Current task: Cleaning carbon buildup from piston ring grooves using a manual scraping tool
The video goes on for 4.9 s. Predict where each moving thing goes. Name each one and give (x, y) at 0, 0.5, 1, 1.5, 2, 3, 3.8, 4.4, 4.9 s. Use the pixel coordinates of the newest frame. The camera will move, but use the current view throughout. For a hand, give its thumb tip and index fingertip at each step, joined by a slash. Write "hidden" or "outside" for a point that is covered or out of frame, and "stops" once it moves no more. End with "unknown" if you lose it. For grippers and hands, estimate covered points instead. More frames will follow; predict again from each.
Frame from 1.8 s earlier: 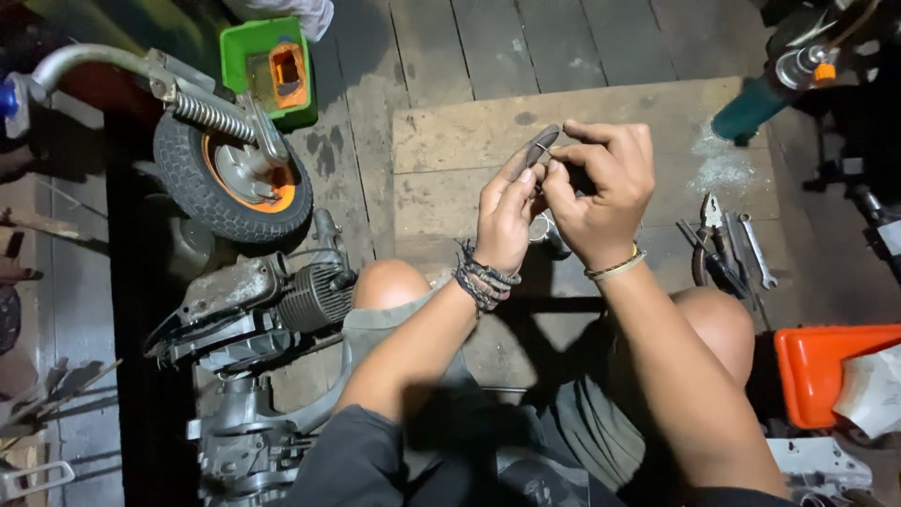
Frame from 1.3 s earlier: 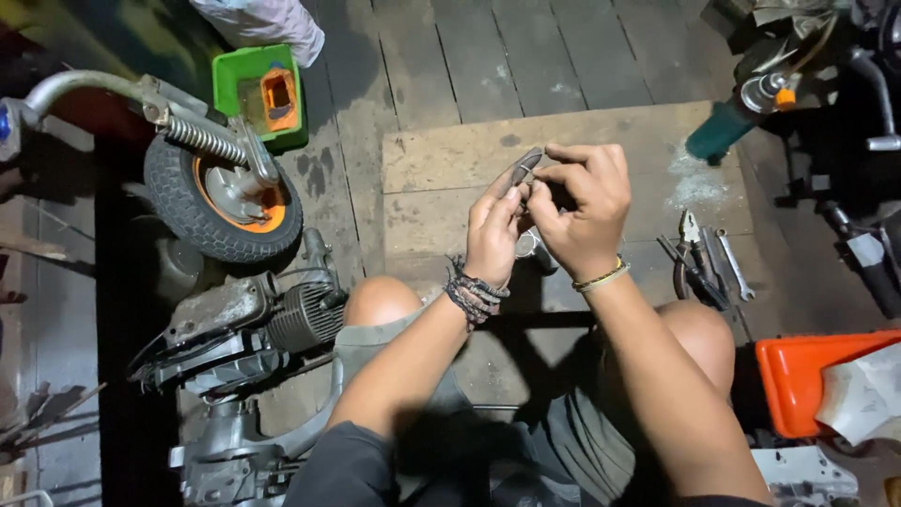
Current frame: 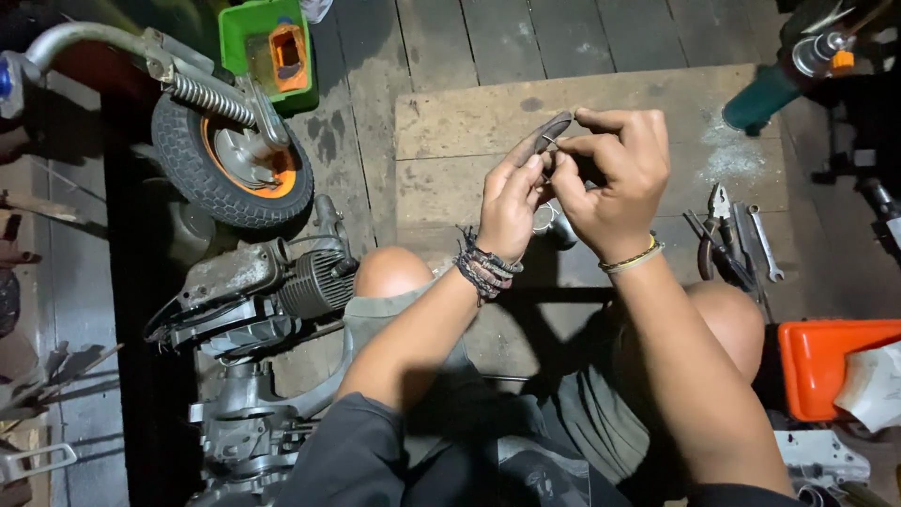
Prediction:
thin metal scraper: (552, 142) (561, 139) (557, 136) (546, 144) (555, 142) (554, 141) (573, 131) (587, 123) (576, 127)
right hand: (568, 147)/(563, 149) (573, 143)/(570, 145) (571, 144)/(567, 146) (559, 147)/(558, 151) (570, 147)/(568, 145) (570, 147)/(564, 145) (586, 146)/(585, 141) (597, 128)/(596, 127) (588, 135)/(586, 131)

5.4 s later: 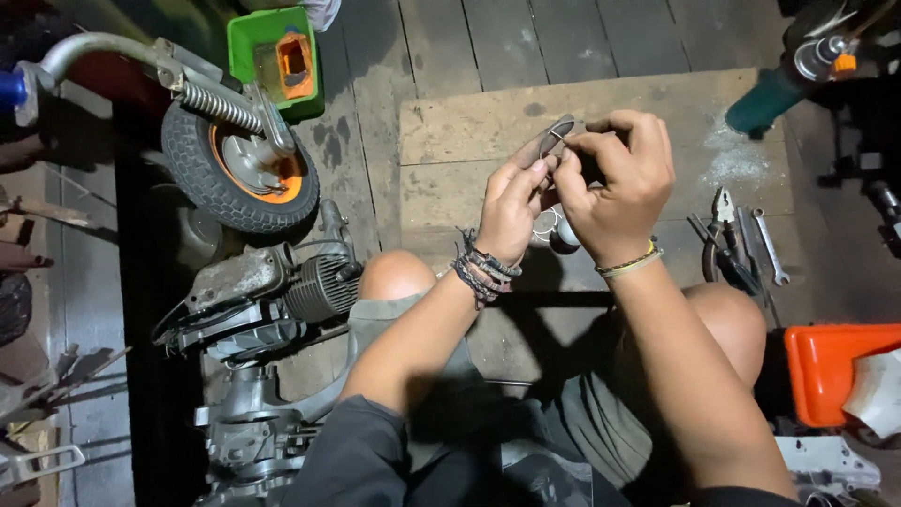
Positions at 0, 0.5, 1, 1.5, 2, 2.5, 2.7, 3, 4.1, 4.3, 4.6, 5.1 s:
thin metal scraper: (559, 137) (560, 132) (552, 139) (555, 141) (554, 143) (555, 148) (558, 145) (555, 146) (550, 149) stops

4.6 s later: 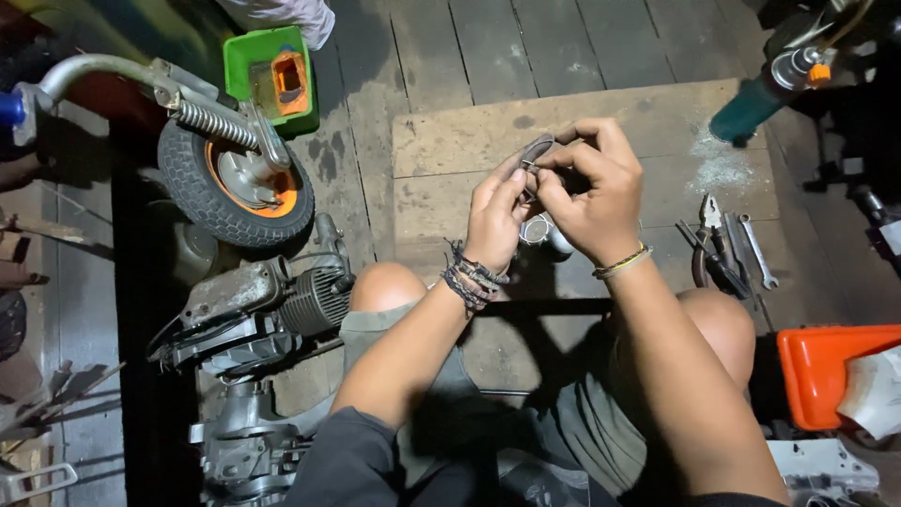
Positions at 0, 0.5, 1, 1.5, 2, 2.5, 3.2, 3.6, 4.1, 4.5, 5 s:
dark piston ring: (534, 162) (534, 162) (536, 161) (537, 160) (532, 160) (536, 158) (536, 158) (542, 166) (538, 171) (519, 147) (453, 147)
thin metal scraper: (531, 166) (533, 163) (534, 162) (535, 161) (530, 162) (540, 156) (539, 156) (587, 126) (590, 121) hidden hidden
left hand: (523, 172)/(534, 149) (523, 169)/(537, 143) (524, 169)/(536, 148) (523, 168)/(533, 145) (520, 172)/(529, 148) (527, 170)/(539, 141) (526, 167)/(541, 141) (514, 160)/(536, 147) (528, 164)/(540, 165) (507, 152)/(514, 161) (437, 152)/(451, 146)
right hand: (548, 166)/(543, 161) (552, 164)/(544, 158) (552, 164)/(546, 159) (552, 163)/(548, 158) (548, 164)/(544, 159) (557, 157)/(552, 155) (555, 159)/(551, 153) (598, 134)/(597, 130) (569, 137)/(573, 130) (600, 136)/(590, 139) (563, 205)/(570, 188)

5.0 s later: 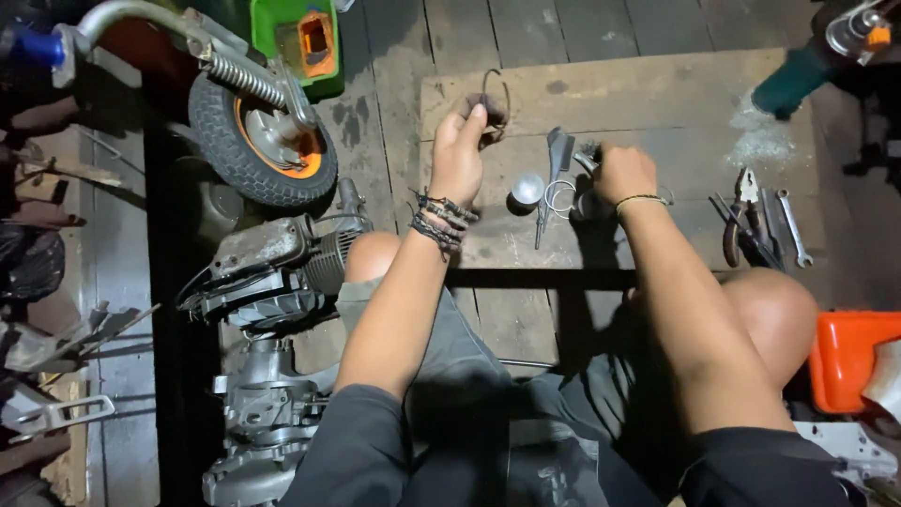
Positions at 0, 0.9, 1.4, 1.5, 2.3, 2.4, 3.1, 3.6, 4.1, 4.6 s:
dark piston ring: (496, 100) (486, 107) (464, 102) (461, 103) (499, 101) (514, 104) (581, 134) (590, 143) (583, 144) (562, 142)
small wire bristle bundle: hidden hidden hidden hidden hidden (614, 141) (629, 123) (635, 121) (623, 120) (638, 133)
left hand: (479, 104)/(493, 99) (454, 108)/(472, 112) (434, 109)/(450, 109) (431, 108)/(447, 109) (465, 89)/(478, 100) (480, 88)/(498, 104) (559, 112)/(565, 131) (564, 115)/(578, 136) (565, 117)/(570, 145) (561, 119)/(563, 146)
right hand: (596, 174)/(604, 157) (564, 176)/(565, 164) (557, 203)/(562, 198) (544, 209)/(554, 207) (595, 182)/(602, 189) (626, 154)/(608, 156) (633, 123)/(639, 126) (602, 138)/(612, 145) (624, 120)/(621, 145) (637, 121)/(652, 133)

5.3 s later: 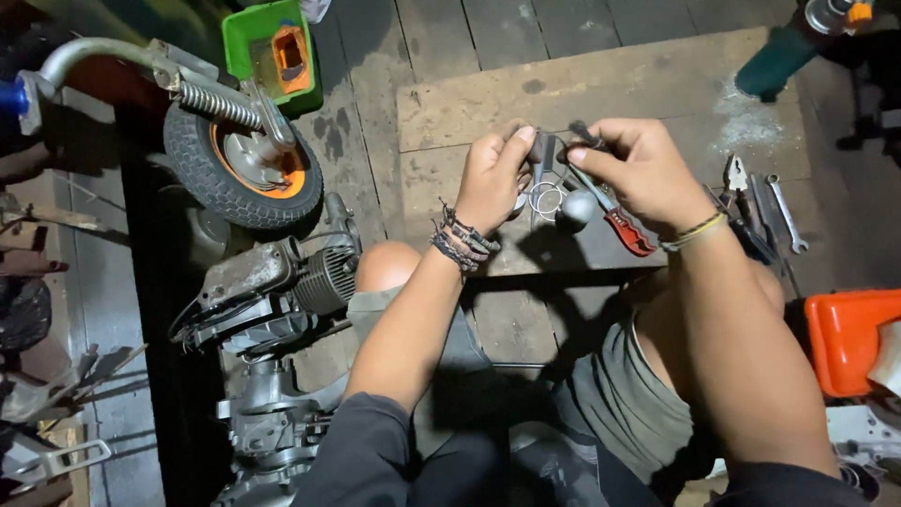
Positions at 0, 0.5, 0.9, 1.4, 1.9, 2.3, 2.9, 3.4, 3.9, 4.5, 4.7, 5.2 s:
dark piston ring: (548, 159) (547, 136) (530, 133) (537, 143) (553, 142) (548, 120) (541, 116) (540, 135) (567, 129) (551, 116) (541, 125) (540, 109)
small wire bristle bundle: (588, 137) (612, 115) (626, 118) (593, 152) (616, 124) (611, 114) (622, 119) (589, 150) (630, 116) (611, 129) (594, 144) (602, 132)
left hand: (531, 120)/(539, 155) (562, 153)/(564, 168) (541, 150)/(548, 172) (549, 159)/(552, 184) (562, 160)/(566, 179) (552, 147)/(558, 166) (542, 146)/(546, 171) (548, 149)/(551, 170) (555, 160)/(551, 183) (540, 133)/(550, 173) (539, 132)/(552, 174) (533, 133)/(541, 172)
right hand: (573, 155)/(572, 155) (582, 138)/(582, 136) (625, 114)/(648, 134) (589, 146)/(608, 157) (585, 138)/(587, 139) (608, 129)/(597, 131) (616, 116)/(633, 128) (591, 139)/(603, 148) (594, 133)/(599, 147) (606, 135)/(600, 141) (601, 141)/(606, 152) (607, 128)/(607, 135)

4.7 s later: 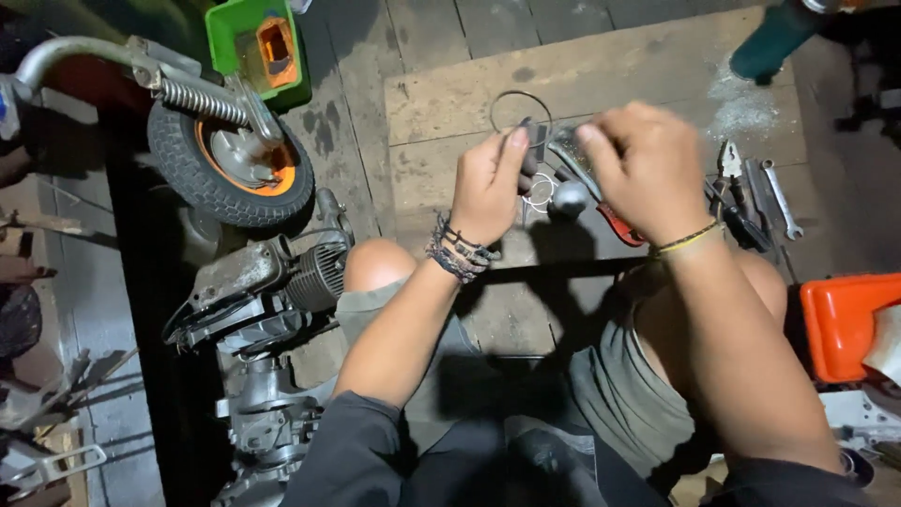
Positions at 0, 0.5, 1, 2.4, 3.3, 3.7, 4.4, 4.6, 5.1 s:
dark piston ring: (521, 118) (520, 102) (529, 106) (557, 124) (523, 112) (513, 125) (503, 106) (504, 117) (499, 128)
small wire bristle bundle: (577, 137) (584, 124) (595, 109) (603, 103) (565, 131) (589, 116) (589, 112) (569, 122) (565, 128)
left hand: (519, 126)/(534, 168) (514, 127)/(525, 167) (523, 129)/(535, 170) (548, 150)/(548, 184) (524, 125)/(534, 165) (514, 131)/(521, 174) (503, 125)/(518, 140) (503, 135)/(523, 114) (509, 152)/(504, 80)
right hand: (584, 133)/(590, 144) (590, 119)/(590, 127) (604, 109)/(601, 118) (588, 124)/(587, 126) (581, 120)/(582, 155) (600, 106)/(599, 132) (596, 116)/(592, 106) (579, 124)/(575, 115) (584, 138)/(569, 123)

